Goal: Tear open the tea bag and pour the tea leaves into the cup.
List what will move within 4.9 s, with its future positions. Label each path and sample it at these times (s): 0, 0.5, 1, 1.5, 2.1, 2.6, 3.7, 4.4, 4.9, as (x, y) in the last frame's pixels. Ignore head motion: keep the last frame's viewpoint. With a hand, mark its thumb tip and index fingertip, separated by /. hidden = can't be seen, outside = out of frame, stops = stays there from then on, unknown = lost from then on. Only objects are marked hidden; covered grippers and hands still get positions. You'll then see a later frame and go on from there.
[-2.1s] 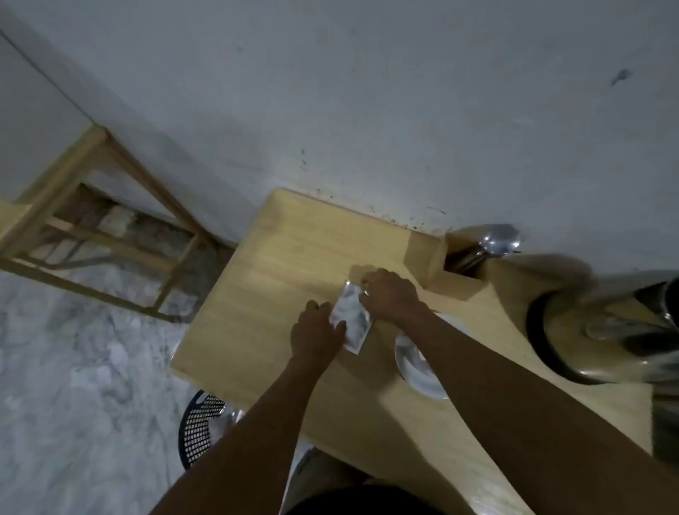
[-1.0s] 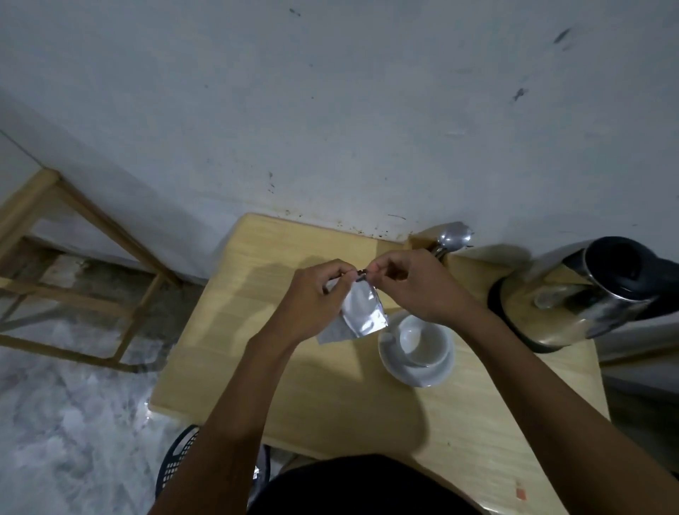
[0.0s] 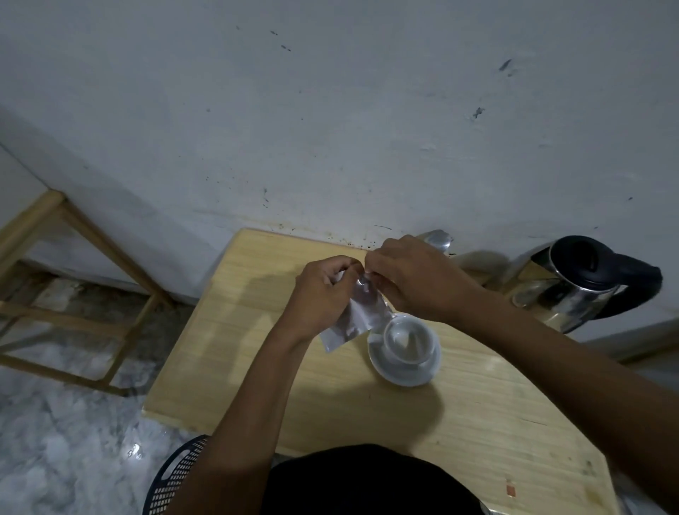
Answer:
silver foil tea packet: (355, 315) (363, 309) (353, 304) (360, 301) (307, 292) (295, 317) (414, 361) (419, 335) (416, 322)
thin foil strip: hidden hidden hidden hidden (386, 316) (333, 350) (321, 342) stops
left hand: (356, 266)/(370, 276) (355, 256)/(369, 265) (352, 264)/(365, 269) (358, 258)/(373, 270) (294, 262)/(307, 263) (279, 288)/(291, 285) (407, 342)/(408, 346) (401, 325)/(403, 325) (397, 318)/(394, 330)
right hand: (376, 276)/(377, 280) (374, 268)/(370, 270) (367, 268)/(363, 267) (380, 264)/(373, 263) (395, 295)/(399, 288) (330, 322)/(327, 329) (424, 418)/(434, 366) (447, 337)/(441, 326) (439, 316)/(434, 311)

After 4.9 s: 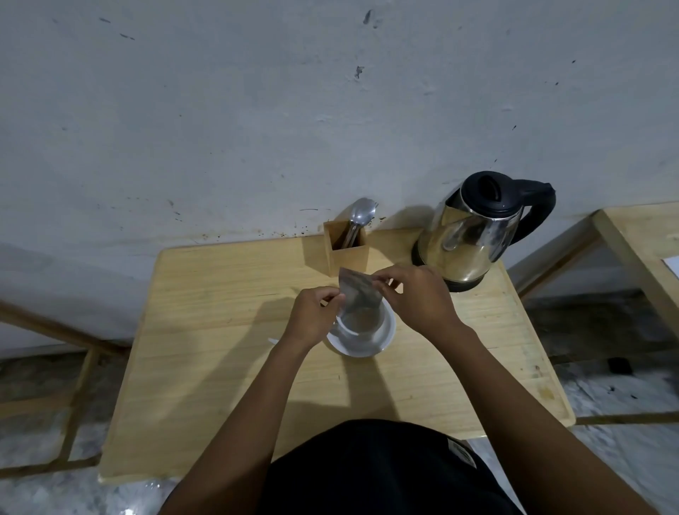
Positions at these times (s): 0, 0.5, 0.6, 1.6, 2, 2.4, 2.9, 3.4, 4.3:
silver foil tea packet: (360, 294) (364, 292) (362, 291) (363, 288) (363, 287) (361, 291) (358, 292) (354, 308) (301, 324)
left hand: (341, 296)/(342, 307) (342, 295)/(349, 298) (342, 294)/(348, 298) (346, 289)/(352, 287) (345, 285)/(351, 279) (344, 287)/(349, 289) (323, 277)/(339, 306) (341, 304)/(345, 316) (312, 338)/(306, 320)
right hand: (378, 282)/(373, 278) (384, 288)/(382, 283) (384, 288)/(382, 283) (382, 282)/(380, 280) (379, 277)/(378, 273) (382, 281)/(381, 279) (387, 298)/(381, 289) (379, 310)/(367, 305) (354, 339)/(371, 294)

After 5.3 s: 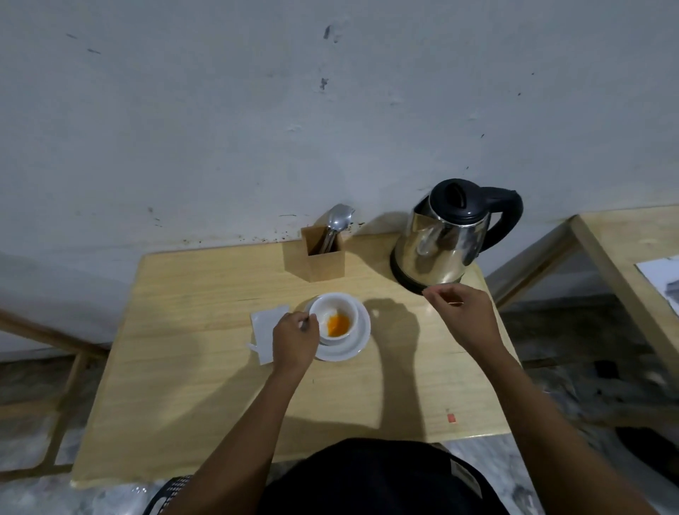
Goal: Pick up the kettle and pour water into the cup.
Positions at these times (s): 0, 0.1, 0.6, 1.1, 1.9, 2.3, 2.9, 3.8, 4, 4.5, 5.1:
steel electric kettle: (446, 237) (446, 237) (446, 237) (449, 237) (448, 238) (447, 241) (427, 282) (417, 284) (421, 284) (431, 292) (433, 291)
left hand: (312, 315)/(315, 322) (311, 314)/(316, 325) (313, 318)/(321, 332) (313, 321)/(323, 331) (314, 320)/(320, 340) (318, 318)/(325, 327) (316, 320)/(315, 317) stops
right hand: (426, 294)/(425, 293) (438, 280)/(437, 284) (502, 193)/(505, 183) (494, 174)/(496, 210) (497, 191)/(513, 221) (489, 180)/(519, 209) (391, 223)/(425, 229) (366, 251)/(390, 241) (370, 250)/(396, 240) (378, 254)/(404, 245) (380, 253)/(406, 245)

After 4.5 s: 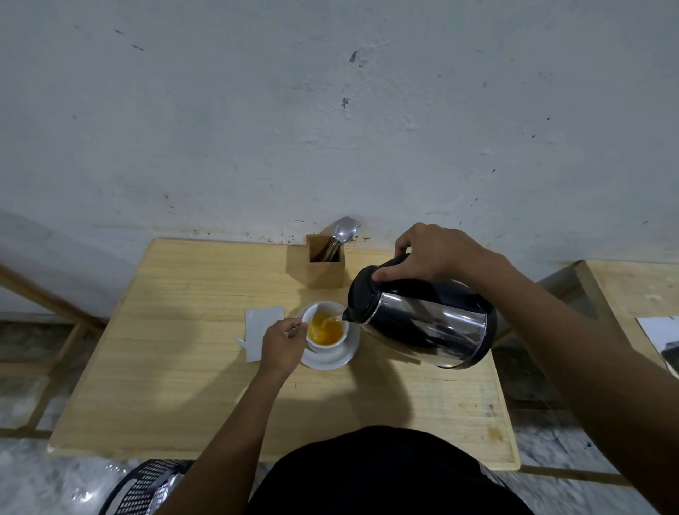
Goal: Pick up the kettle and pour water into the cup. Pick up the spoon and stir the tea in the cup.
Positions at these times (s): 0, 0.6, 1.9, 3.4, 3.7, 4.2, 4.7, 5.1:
steel electric kettle: (419, 315) (420, 315) (411, 313) (439, 266) (436, 267) (448, 265) stops
left hand: (304, 324)/(305, 322) (304, 323)/(304, 322) (305, 324)/(306, 324) (302, 321)/(307, 329) (304, 320)/(308, 330) (305, 324)/(309, 340) (304, 320)/(309, 325) (303, 319)/(308, 327)
right hand: (372, 271)/(399, 266) (373, 270)/(401, 266) (403, 256)/(423, 269) (513, 214)/(508, 248) (521, 213)/(499, 226) (436, 217)/(432, 214) (331, 246)/(338, 254) (337, 243)/(342, 249)

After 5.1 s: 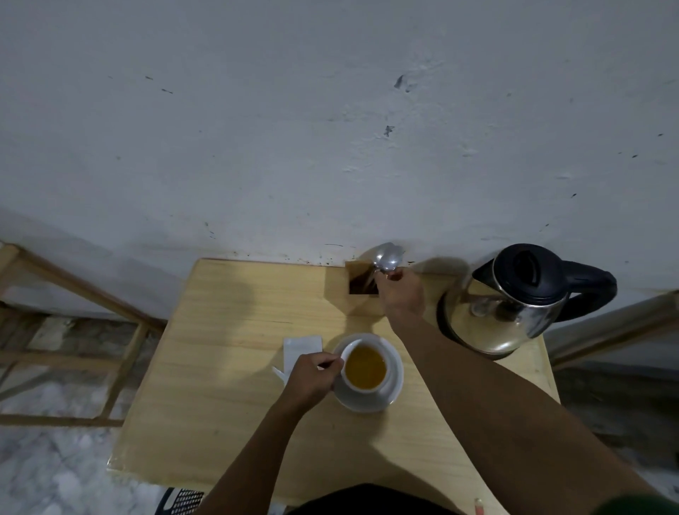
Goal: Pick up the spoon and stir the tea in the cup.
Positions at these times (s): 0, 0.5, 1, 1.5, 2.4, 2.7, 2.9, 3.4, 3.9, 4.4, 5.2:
metal spoon: (382, 268) (381, 262) (399, 344) (394, 383) (381, 382) (371, 363) (376, 363) (371, 364) (370, 363) (370, 361) (386, 370)
right hand: (378, 272)/(383, 279) (378, 261)/(389, 271) (401, 350)/(397, 348) (401, 385)/(408, 403) (402, 383)/(404, 379) (383, 359)/(385, 365) (391, 355)/(390, 349) (385, 353)/(388, 350) (379, 353)/(386, 351) (382, 354)/(387, 354) (403, 373)/(402, 373)

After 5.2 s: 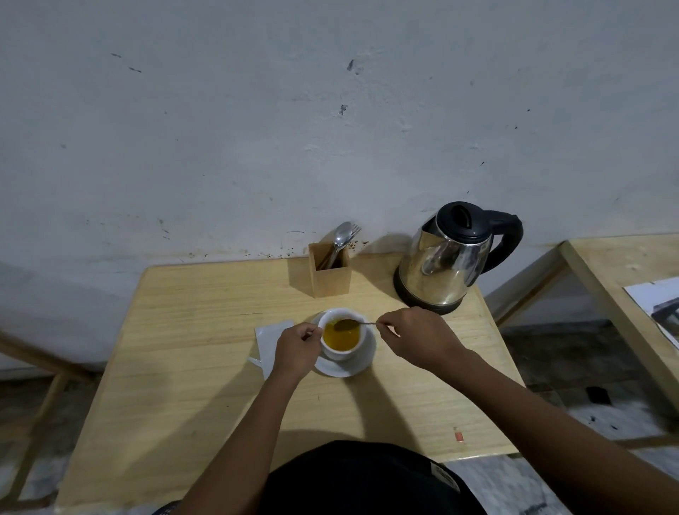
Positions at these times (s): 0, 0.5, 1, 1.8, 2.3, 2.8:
metal spoon: (365, 324) (373, 331) (378, 323) (381, 332) (410, 323) (397, 325)
right hand: (381, 321)/(379, 325) (397, 346)/(389, 336) (401, 343)/(396, 334) (403, 352)/(395, 345) (427, 343)/(414, 339) (403, 341)/(399, 347)

